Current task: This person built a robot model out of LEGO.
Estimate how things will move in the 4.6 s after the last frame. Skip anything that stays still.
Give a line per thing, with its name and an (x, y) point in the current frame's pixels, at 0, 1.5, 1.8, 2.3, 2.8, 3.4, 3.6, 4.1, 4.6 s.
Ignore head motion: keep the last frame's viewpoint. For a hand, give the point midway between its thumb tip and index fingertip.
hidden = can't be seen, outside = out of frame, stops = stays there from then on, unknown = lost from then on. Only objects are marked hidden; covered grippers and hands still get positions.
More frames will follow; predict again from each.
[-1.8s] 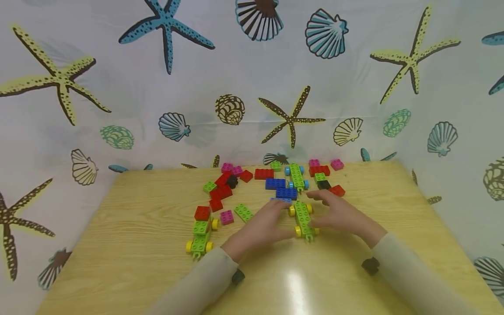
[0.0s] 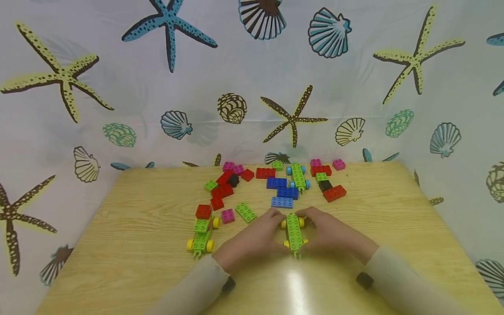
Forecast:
green LEGO car base with yellow wheels: (294, 233) (284, 239) stops
assembled green LEGO car with red top: (202, 232) (202, 232) (202, 232) (197, 234) (185, 231) stops
pink square LEGO brick: (228, 216) (228, 216) (228, 216) (228, 216) (228, 216) (228, 216) (228, 214) (228, 214) (241, 212)
left hand: (274, 224) (229, 199) (217, 194) (201, 200) (194, 193) (223, 201) (221, 204) (219, 208) (231, 206)
right hand: (279, 223) (269, 229) stops

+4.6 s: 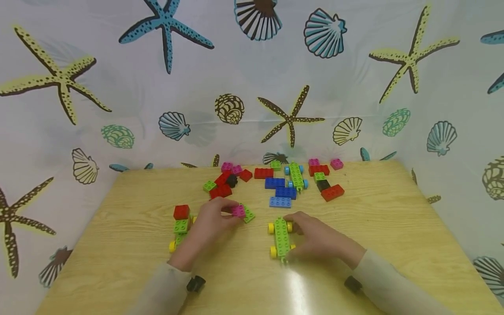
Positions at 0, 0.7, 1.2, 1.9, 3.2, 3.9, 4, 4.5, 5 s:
pink square LEGO brick: (239, 212) (279, 225) (280, 227) (281, 227) (281, 223) stops
left hand: (230, 206) (266, 221) (267, 223) (269, 223) (265, 216) (254, 206) (248, 201) (230, 200) (232, 207)

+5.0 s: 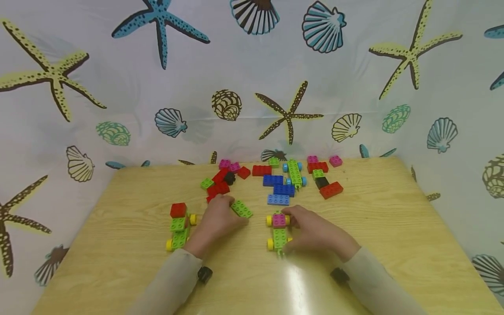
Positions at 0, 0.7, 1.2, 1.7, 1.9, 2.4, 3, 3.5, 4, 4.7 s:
flat lime green LEGO plate: (241, 209) (243, 208) (255, 208) (266, 212) (272, 214) (279, 218) stops
left hand: (229, 205) (231, 204) (241, 203) (252, 206) (257, 209) (263, 212) stops

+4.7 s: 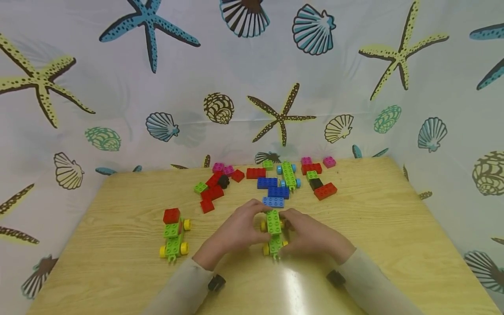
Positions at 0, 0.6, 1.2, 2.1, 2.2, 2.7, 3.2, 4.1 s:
left hand: (258, 217) (261, 216) (261, 216) (263, 215) (262, 215) (262, 215) (246, 191) (225, 170)

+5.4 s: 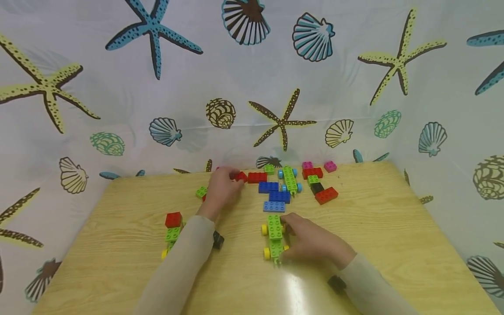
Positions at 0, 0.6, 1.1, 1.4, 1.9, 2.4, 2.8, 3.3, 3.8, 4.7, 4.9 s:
red square LEGO brick: (241, 178) (254, 193) (262, 208) (266, 210) (270, 212) (272, 214) stops
left hand: (231, 176) (241, 190) (247, 202) (251, 204) (254, 207) (257, 209) stops
right hand: (263, 229) (262, 229) (261, 220) (260, 218) stops

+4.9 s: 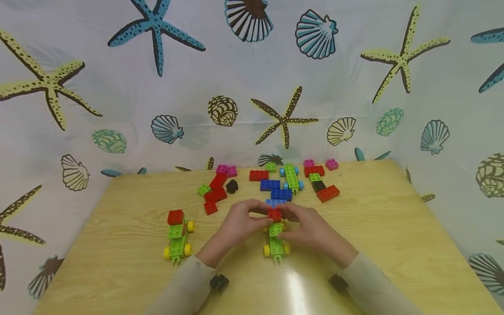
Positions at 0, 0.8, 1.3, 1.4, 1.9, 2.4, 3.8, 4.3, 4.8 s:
green LEGO car base with yellow wheels: (276, 241) (234, 238) (222, 236) stops
flat lime green LEGO plate: (276, 227) (233, 224) (221, 224) (222, 224) hidden hidden (222, 224) stops
red square LEGO brick: (274, 214) (232, 210) (221, 211) stops
flat light blue LEGO plate: (276, 202) (276, 202) (276, 202) (276, 202) (276, 203) (276, 204) (288, 245) stops
left hand: (258, 209) (218, 206) (208, 206) (207, 205) (234, 189) (254, 196) (262, 237) stops
right hand: (260, 214) (221, 213) (211, 213) (211, 213) (239, 200) (267, 198) (279, 236) stops

